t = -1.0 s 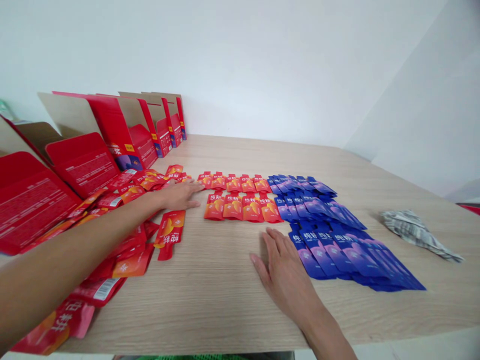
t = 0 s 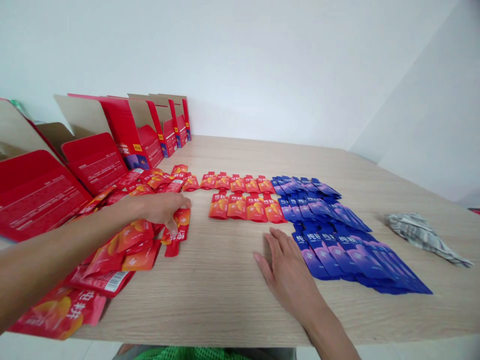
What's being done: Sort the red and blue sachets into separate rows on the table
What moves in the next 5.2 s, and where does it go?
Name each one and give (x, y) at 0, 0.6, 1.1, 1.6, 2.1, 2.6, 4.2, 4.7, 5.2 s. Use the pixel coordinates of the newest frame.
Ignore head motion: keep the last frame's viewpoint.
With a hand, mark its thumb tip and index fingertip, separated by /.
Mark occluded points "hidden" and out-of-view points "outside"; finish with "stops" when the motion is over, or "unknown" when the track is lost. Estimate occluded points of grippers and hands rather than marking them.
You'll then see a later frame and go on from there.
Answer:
red sachet: (175, 218) (176, 204) (189, 210) (197, 206) stops
red sachet: (190, 183) (190, 183) (190, 183) (190, 183) (190, 183) (191, 182) (233, 255) (238, 251) (237, 251)

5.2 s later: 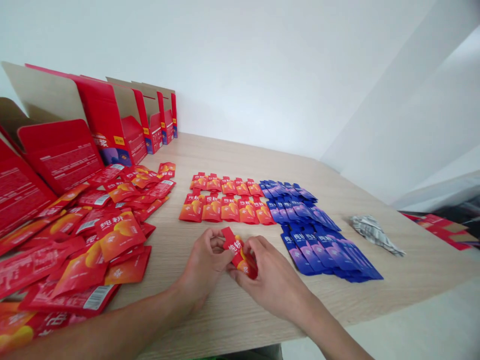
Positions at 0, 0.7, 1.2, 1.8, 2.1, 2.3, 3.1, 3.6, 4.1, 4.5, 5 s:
red sachet: (239, 254) (253, 183) (250, 185) (247, 187) (247, 187) (247, 187) (247, 187) hidden hidden hidden hidden
red sachet: (162, 188) (162, 188) (162, 188) (162, 188) (157, 189) (161, 185) (214, 211) (217, 197) (237, 177) (236, 187) (236, 186)
left hand: (240, 250)/(228, 237) (234, 264)/(231, 240) (238, 269)/(239, 245) (238, 283)/(249, 276) (232, 276)/(241, 273) (226, 256)/(229, 249) (228, 223)/(226, 232) (228, 236)/(225, 227) (229, 251)/(231, 229) (233, 256)/(236, 234) unknown
right hand: (236, 270)/(244, 262) (247, 181)/(259, 180) unknown

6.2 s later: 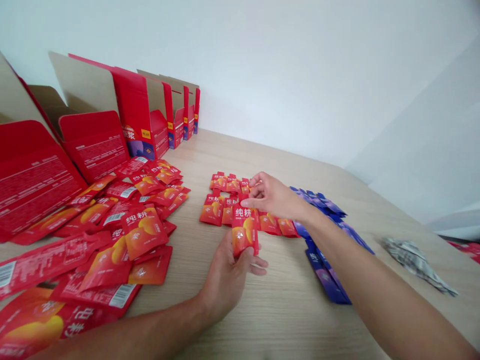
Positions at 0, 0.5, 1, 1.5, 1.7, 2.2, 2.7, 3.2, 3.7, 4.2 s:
red sachet: (245, 229) (235, 222) (243, 180) (234, 186) (234, 187) (237, 186) stops
red sachet: (163, 168) (163, 168) (163, 168) (163, 168) (163, 168) (163, 168) (159, 170) (212, 176) (243, 225) (245, 246)
left hand: (260, 244)/(249, 236) (251, 248)/(245, 227) (255, 267)/(251, 233) (255, 272)/(254, 238) (255, 275)/(256, 240) (258, 282)/(262, 246) (269, 270)/(262, 228) (225, 213)/(232, 215) (246, 227)/(244, 229) (246, 239)/(244, 246)
right hand: (239, 207)/(245, 194) (230, 231)/(241, 224) (236, 184)/(248, 184) (229, 183)/(238, 177) (230, 184)/(238, 179) (197, 173)/(207, 169) (159, 182)/(169, 172) (217, 184)/(226, 182) (247, 271)/(236, 220) (252, 274)/(221, 229)

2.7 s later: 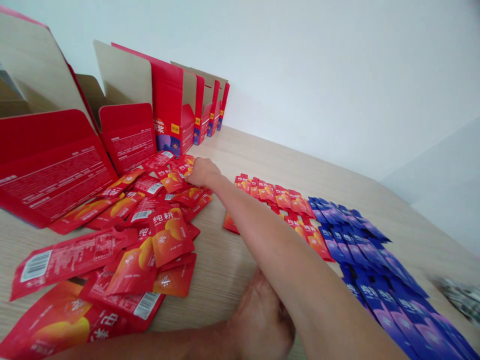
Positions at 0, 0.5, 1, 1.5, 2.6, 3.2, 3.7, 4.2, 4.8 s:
red sachet: (187, 167) (250, 183) (287, 249) (286, 274) (255, 187) stops
red sachet: (170, 235) (170, 235) (170, 235) (170, 235) (170, 235) (170, 235) (160, 234) (238, 214) (323, 239)
left hand: (317, 310)/(306, 253) (265, 231)/(266, 230) (287, 249)/(279, 248) (282, 262)/(279, 268) (283, 289)/(287, 261) (285, 303)/(294, 269) unknown
right hand: (184, 179)/(193, 169) (249, 190)/(259, 190) (281, 300)/(271, 235) (286, 303)/(251, 244) (247, 198)/(237, 168) (222, 189)/(225, 165) (143, 241)/(160, 231) (220, 219)/(237, 207) (316, 235)/(331, 238)

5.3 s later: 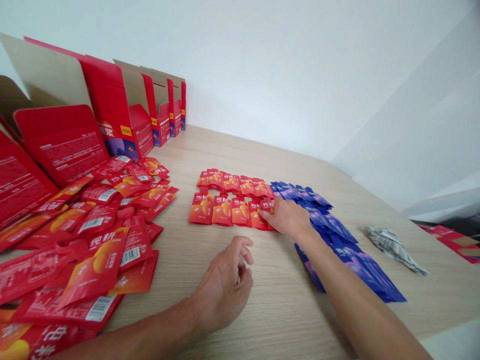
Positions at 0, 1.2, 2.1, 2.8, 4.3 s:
red sachet: (135, 242) hidden (220, 219) (225, 244) (254, 211)
left hand: (241, 272)/(252, 249) (258, 278)/(273, 266) (230, 232)/(241, 231) (216, 214)/(246, 220) (249, 244)/(247, 236)

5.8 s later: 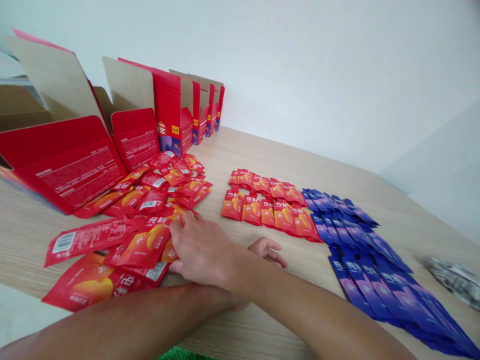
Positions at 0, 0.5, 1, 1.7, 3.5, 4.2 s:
red sachet: (171, 251) (245, 209) (267, 238) (272, 217) (265, 210) (265, 210)
red sachet: (177, 213) (177, 213) (177, 213) (177, 213) (181, 211) (244, 223)
right hand: (166, 267)/(174, 233) (247, 226)/(248, 206) (262, 274)/(257, 224) (268, 242)/(259, 195) (188, 222)/(189, 223) (244, 265)/(245, 259)

